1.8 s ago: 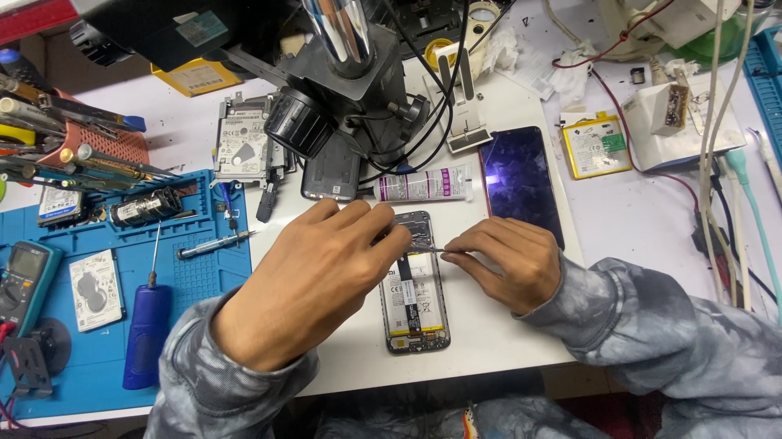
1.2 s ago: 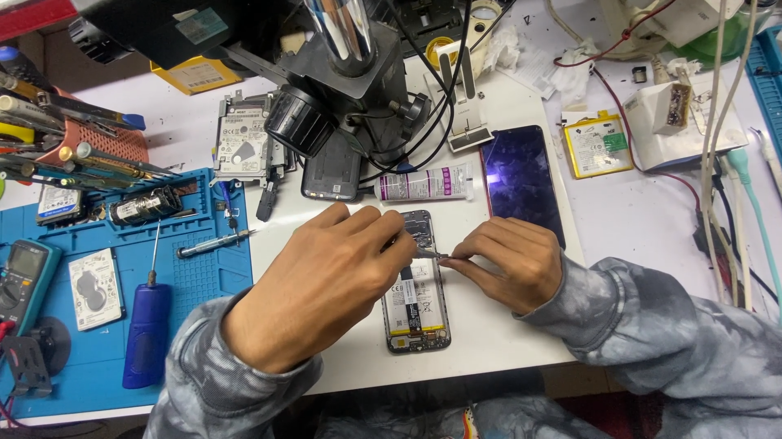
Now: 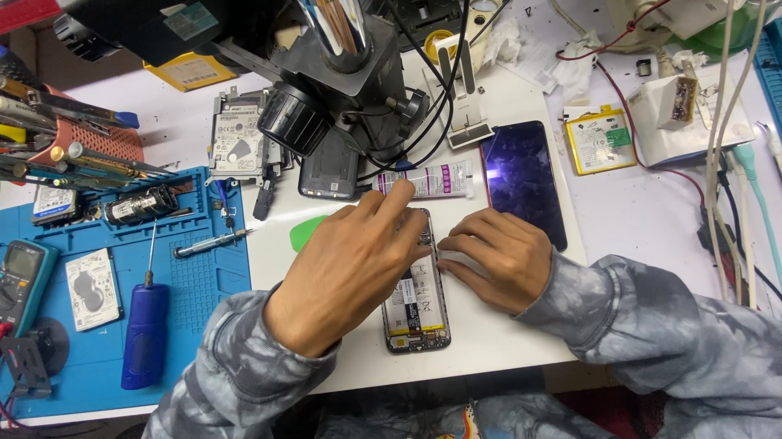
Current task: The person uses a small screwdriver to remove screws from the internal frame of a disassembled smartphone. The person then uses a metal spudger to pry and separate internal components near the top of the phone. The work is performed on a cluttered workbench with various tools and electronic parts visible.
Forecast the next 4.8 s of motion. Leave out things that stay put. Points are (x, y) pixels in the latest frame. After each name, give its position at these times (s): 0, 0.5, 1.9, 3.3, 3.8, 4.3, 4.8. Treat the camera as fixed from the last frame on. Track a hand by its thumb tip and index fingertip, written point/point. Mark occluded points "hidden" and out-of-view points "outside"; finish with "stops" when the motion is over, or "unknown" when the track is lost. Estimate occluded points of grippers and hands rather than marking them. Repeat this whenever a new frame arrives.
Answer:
left hand: (423, 249)/(402, 227) (426, 231)/(396, 232) (375, 245)/(403, 237) (387, 237)/(400, 242) (392, 246)/(403, 245) (396, 243)/(411, 256) (408, 248)/(422, 260)

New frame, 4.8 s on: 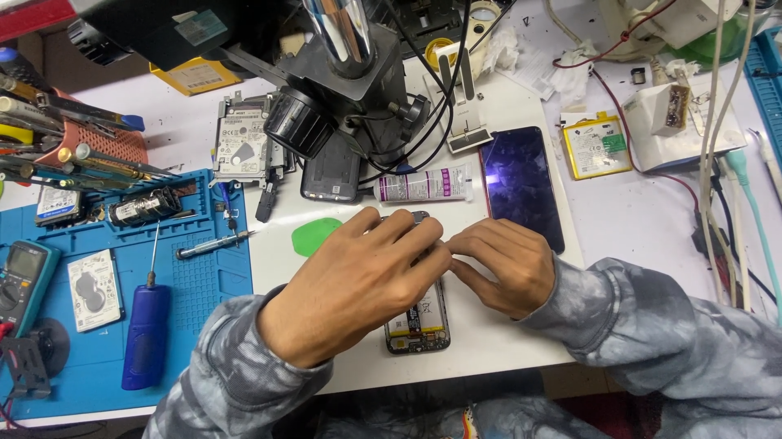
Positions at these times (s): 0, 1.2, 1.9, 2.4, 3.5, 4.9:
left hand: (409, 249)/(423, 260) (378, 244)/(377, 263) (379, 247)/(385, 265) (380, 213)/(385, 213) (389, 211)/(403, 208) (397, 204)/(401, 215)

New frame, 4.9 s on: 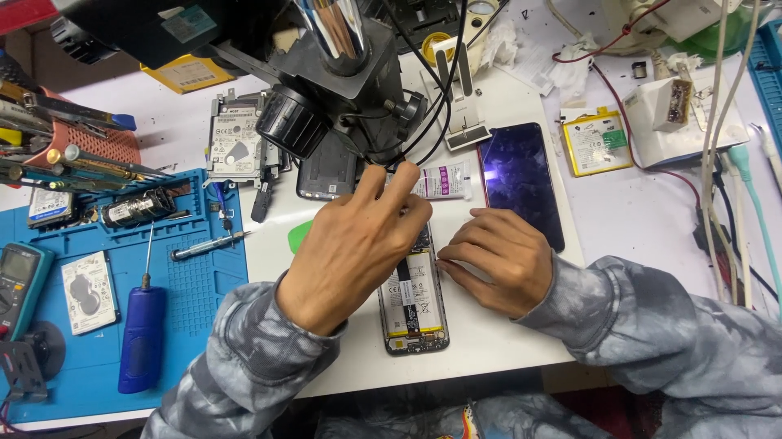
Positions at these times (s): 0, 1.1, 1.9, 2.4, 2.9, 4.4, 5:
left hand: (394, 204)/(398, 215) (398, 201)/(392, 218) (382, 193)/(385, 222) (396, 205)/(397, 219) (384, 194)/(388, 224) (390, 194)/(391, 224) (378, 224)/(405, 228)
right hand: (435, 254)/(443, 254) (433, 255)/(443, 255) (432, 255)/(442, 255) (434, 255)/(442, 255) (433, 256)/(443, 256) (432, 256)/(442, 256) (439, 248)/(445, 227)

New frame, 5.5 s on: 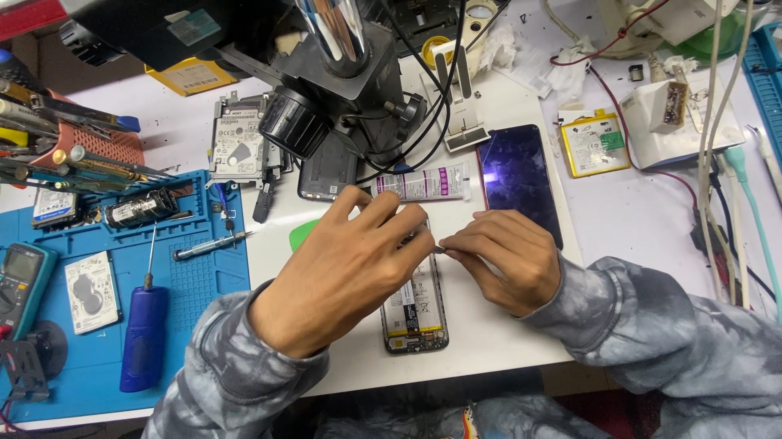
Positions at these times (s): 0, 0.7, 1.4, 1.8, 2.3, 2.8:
left hand: (392, 240)/(407, 248) (391, 237)/(402, 250) (399, 243)/(408, 251) (398, 250)/(400, 256) (386, 238)/(376, 248) (397, 229)/(374, 248)

